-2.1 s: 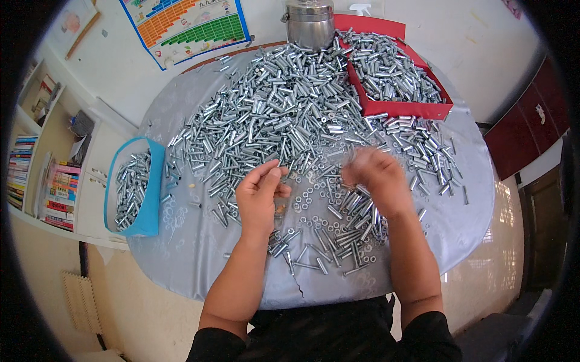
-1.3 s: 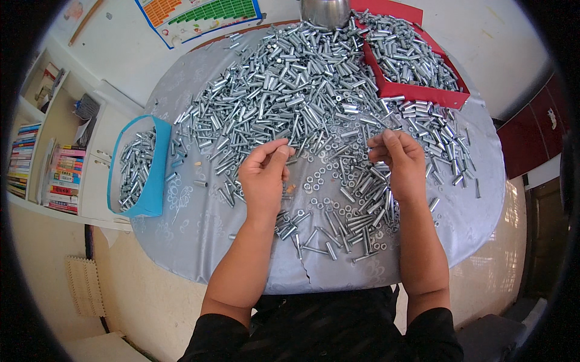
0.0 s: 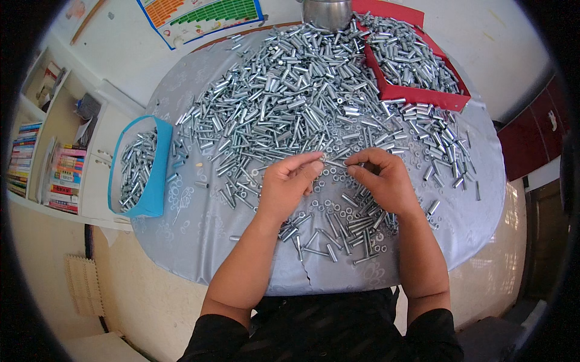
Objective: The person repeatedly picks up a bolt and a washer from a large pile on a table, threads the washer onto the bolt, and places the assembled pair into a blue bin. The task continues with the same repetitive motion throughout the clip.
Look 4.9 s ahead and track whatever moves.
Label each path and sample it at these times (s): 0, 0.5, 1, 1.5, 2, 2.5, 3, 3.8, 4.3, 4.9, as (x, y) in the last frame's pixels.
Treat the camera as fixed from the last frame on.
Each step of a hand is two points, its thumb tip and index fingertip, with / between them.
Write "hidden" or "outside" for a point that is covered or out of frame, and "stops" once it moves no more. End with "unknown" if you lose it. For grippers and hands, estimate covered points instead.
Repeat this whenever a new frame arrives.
silver bolt: (334, 163) (316, 159) (318, 158) (322, 160) (330, 168) (329, 169) (326, 160) (318, 155) (319, 158) (328, 164)
silver metal sleeve: hidden hidden (351, 169) (360, 155) (350, 167) (337, 168) (328, 159) (320, 155) (320, 157) (329, 163)
left hand: (316, 165)/(318, 156) (307, 159)/(310, 155) (303, 160)/(306, 156) (306, 163)/(310, 159) (315, 169)/(319, 164) (319, 168)/(326, 159) (316, 166)/(322, 157) (308, 160)/(313, 153) (309, 162)/(314, 154) (317, 167)/(323, 159)
right hand: (353, 173)/(351, 164) (350, 198)/(350, 188) (359, 164)/(355, 159) (369, 152)/(365, 147) (349, 173)/(346, 162) (351, 168)/(346, 157) (355, 171)/(353, 165) (355, 188)/(350, 180) (345, 191)/(345, 182) (347, 171)/(350, 165)

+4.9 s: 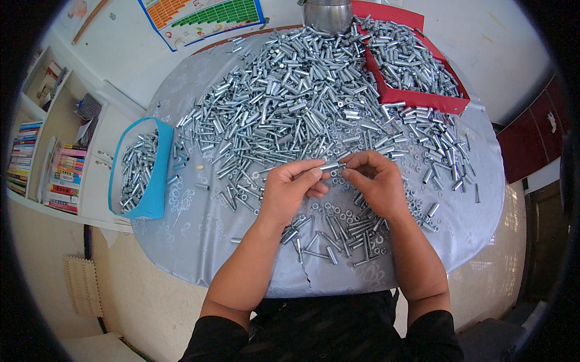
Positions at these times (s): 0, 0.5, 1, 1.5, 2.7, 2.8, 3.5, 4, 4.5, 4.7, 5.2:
silver bolt: (328, 167) (320, 160) (321, 161) hidden (328, 167) (328, 167) (321, 162) (316, 158) (319, 160) (323, 162) (329, 167)
silver metal sleeve: (329, 167) (321, 159) (322, 160) hidden (329, 166) (329, 167) (322, 161) (317, 157) (320, 159) (324, 161) (330, 167)
small silver washer: hidden hidden hidden hidden (341, 164) (341, 164) (332, 158) (326, 154) (329, 156) (333, 159) (341, 165)
right hand: (347, 174)/(350, 168) (351, 178)/(351, 169) (345, 179)/(347, 174) (343, 177)/(346, 173) (347, 167)/(345, 160) (348, 166)/(345, 160) (351, 163)/(347, 160) (343, 184)/(343, 173) (342, 181)/(343, 172) (348, 168)/(349, 158) (348, 171)/(346, 165)

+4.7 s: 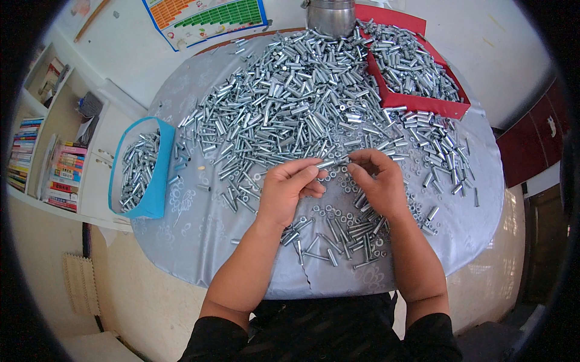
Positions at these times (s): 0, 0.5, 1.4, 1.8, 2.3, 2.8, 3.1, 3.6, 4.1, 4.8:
silver bolt: (324, 165) (330, 170) (331, 170) (331, 170) (333, 173) (336, 179) (382, 84) hidden hidden hidden
silver metal sleeve: (325, 164) (331, 170) (331, 170) (331, 170) (333, 173) (335, 179) (382, 84) hidden hidden hidden
small silver washer: (334, 162) (342, 168) (342, 169) (342, 169) (344, 172) (346, 178) hidden hidden hidden hidden
right hand: (349, 171)/(350, 161) (349, 173)/(347, 168) (351, 172)/(351, 171) (350, 173)/(351, 172) (346, 175)/(348, 178) (348, 181)/(347, 179) (400, 133)/(388, 119) (393, 139)/(380, 142) (358, 165)/(354, 155) (365, 150)/(364, 145)

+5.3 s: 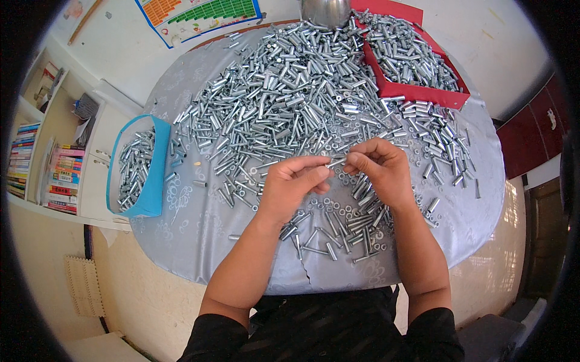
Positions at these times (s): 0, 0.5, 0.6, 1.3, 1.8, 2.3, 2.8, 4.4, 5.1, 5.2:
silver bolt: (336, 163) (326, 157) (325, 157) (328, 161) (332, 168) (313, 152) (316, 152) (318, 154) (325, 160) (326, 160)
silver metal sleeve: hidden hidden hidden (354, 158) (337, 167) (315, 151) (317, 151) (319, 153) (326, 160) (327, 160)
left hand: (322, 169)/(328, 161) (309, 160)/(312, 155) (309, 160)/(312, 155) (312, 163)/(316, 158) (324, 172)/(331, 162) (303, 157)/(307, 148) (304, 157)/(308, 149) (306, 158)/(310, 150) (312, 163)/(317, 156) (312, 163)/(318, 156)
right hand: (352, 157)/(352, 156) (360, 202)/(371, 179) (359, 201)/(371, 181) (364, 163)/(362, 152) (351, 170)/(350, 162) (352, 168)/(352, 162) (343, 165)/(341, 159) (342, 163)/(339, 156) (348, 157)/(346, 153) (348, 157)/(345, 154)

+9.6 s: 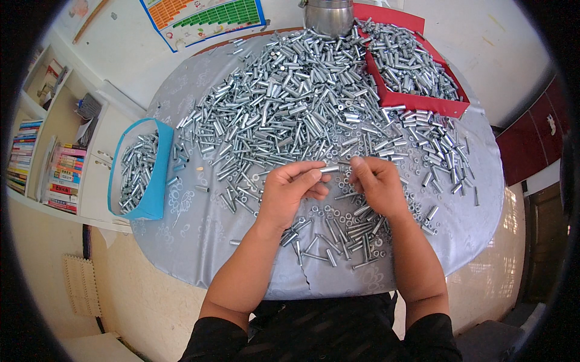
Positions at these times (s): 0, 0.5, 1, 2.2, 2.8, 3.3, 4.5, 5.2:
silver bolt: hidden hidden hidden hidden hidden hidden (321, 179) (324, 167)
silver metal sleeve: hidden hidden hidden hidden hidden hidden (369, 167) (358, 154)
left hand: (316, 171)/(322, 164) (314, 171)/(323, 166) (318, 173)/(325, 168) (290, 158)/(294, 151) (299, 163)/(298, 155) (325, 180)/(325, 163) (320, 186)/(320, 175) (320, 175)/(320, 166)
right hand: (348, 175)/(349, 172) (344, 173)/(347, 172) (343, 172)/(348, 178) (378, 143)/(362, 145) (377, 144)/(368, 148) (376, 144)/(367, 148) (369, 172)/(375, 166) (362, 159)/(362, 146)

